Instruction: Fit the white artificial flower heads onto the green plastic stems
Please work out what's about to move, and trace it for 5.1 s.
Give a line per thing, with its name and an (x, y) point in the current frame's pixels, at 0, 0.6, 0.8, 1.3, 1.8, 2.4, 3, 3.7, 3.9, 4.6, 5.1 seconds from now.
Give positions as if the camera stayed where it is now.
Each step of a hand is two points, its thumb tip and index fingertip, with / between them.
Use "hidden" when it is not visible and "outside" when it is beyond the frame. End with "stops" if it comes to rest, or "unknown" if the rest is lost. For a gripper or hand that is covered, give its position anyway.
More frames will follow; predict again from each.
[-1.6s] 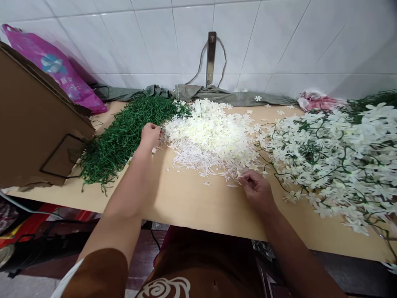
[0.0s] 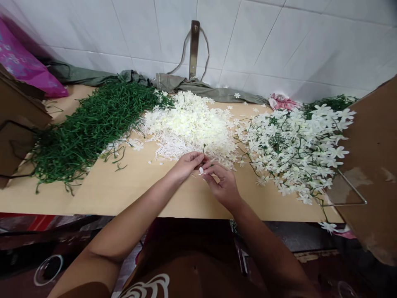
green plastic stem: (203, 152) (203, 175) (193, 180) (191, 184) (189, 189) (191, 192) (192, 191) (188, 188) (188, 189) (192, 190) (202, 165)
white artificial flower head: (202, 171) (215, 175) (216, 164) (214, 167) (215, 169) (214, 171) (213, 169) (214, 165) (214, 166) (215, 168) (217, 162)
left hand: (210, 156)/(206, 161) (212, 155)/(203, 163) (212, 158)/(201, 169) (216, 162)/(205, 172) (217, 167)/(205, 176) (215, 169)/(207, 178) (214, 168)/(207, 175) (215, 164)/(206, 174) (216, 165)/(205, 174) (214, 167)/(208, 178) (198, 167)/(199, 173)
right hand: (204, 174)/(204, 178) (215, 175)/(215, 179) (217, 163)/(219, 170) (215, 164)/(218, 173) (213, 168)/(217, 175) (211, 172)/(216, 178) (210, 169)/(214, 174) (212, 169)/(214, 173) (213, 167)/(215, 177) (211, 171)/(216, 178) (215, 162)/(219, 170)

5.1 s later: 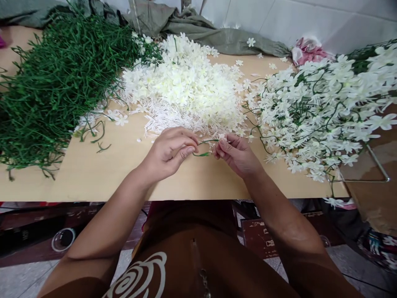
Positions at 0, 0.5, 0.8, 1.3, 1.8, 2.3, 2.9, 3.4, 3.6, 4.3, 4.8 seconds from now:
green plastic stem: (202, 144) (169, 128) (175, 141) (182, 121) (186, 123) (186, 123) (185, 124) (188, 130) (186, 129) (191, 132) (191, 130)
white artificial flower head: (222, 139) (186, 142) (186, 154) (190, 143) (188, 144) (187, 145) (193, 146) (193, 149) (194, 149) (198, 153) (199, 153)
left hand: (197, 148)/(199, 154) (175, 131)/(170, 133) (187, 120)/(184, 124) (195, 114)/(191, 123) (198, 122)/(199, 127) (195, 123)/(197, 127) (199, 122)/(192, 125) (201, 125)/(191, 130) (198, 126)/(188, 129) (199, 131)/(197, 129) (198, 131)/(196, 128)
right hand: (221, 140)/(224, 148) (208, 156)/(213, 149) (219, 143)/(219, 146) (229, 125)/(227, 126) (216, 116)/(217, 120) (221, 107)/(221, 110) (202, 124)/(202, 131) (201, 124)/(201, 132) (206, 122)/(205, 130) stops

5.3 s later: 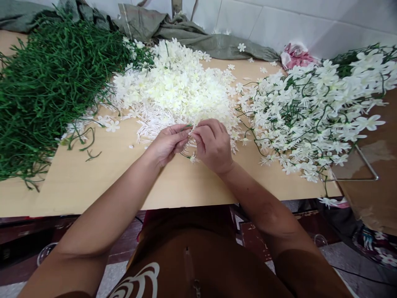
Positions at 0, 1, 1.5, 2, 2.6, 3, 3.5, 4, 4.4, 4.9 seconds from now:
green plastic stem: (185, 135) (185, 143) (187, 140) (186, 139) (187, 135) (188, 137) (192, 141) (197, 138) stops
white artificial flower head: (193, 158) (194, 159) (196, 158) (193, 160) (190, 155) (193, 154) (194, 162) (193, 150) (194, 151) (196, 148)
white artificial flower head: (192, 132) (192, 133) (192, 133) (195, 135) (193, 132) (195, 132) (202, 133) (203, 135) (200, 137) (200, 137)
left hand: (194, 134)/(190, 131) (197, 135)/(186, 135) (195, 136)/(187, 136) (198, 131)/(186, 134) (198, 128)/(188, 137) (199, 129)/(188, 139) (202, 135)/(199, 144) (204, 142)/(199, 151) (203, 139)/(193, 152) (201, 138)/(188, 152)
right hand: (194, 132)/(195, 137) (196, 129)/(196, 136) (196, 129)/(196, 136) (185, 140)/(196, 132) (194, 132)/(197, 141) (191, 133)/(197, 142) (203, 125)/(210, 141) (202, 131)/(210, 145) (199, 133)/(207, 147) (200, 133)/(211, 146)

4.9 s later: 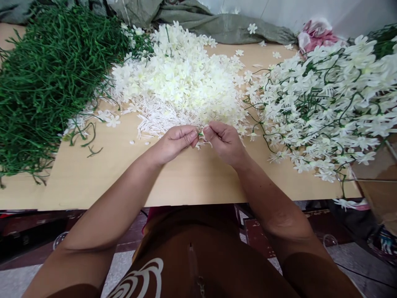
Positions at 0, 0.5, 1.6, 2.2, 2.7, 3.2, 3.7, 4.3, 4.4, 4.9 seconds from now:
left hand: (204, 134)/(190, 148) (205, 133)/(189, 146) (208, 126)/(193, 143) (208, 127)/(199, 138) (205, 127)/(201, 137) (206, 127)/(200, 138) (208, 126)/(195, 139) (208, 134)/(195, 146) stops
right hand: (203, 128)/(215, 142) (198, 135)/(202, 146) (202, 135)/(206, 129) (201, 133)/(207, 130) (203, 128)/(210, 130) (204, 126)/(213, 134) (202, 132)/(206, 132) (200, 142)/(208, 139) (200, 145)/(207, 140) (194, 144)/(204, 139)

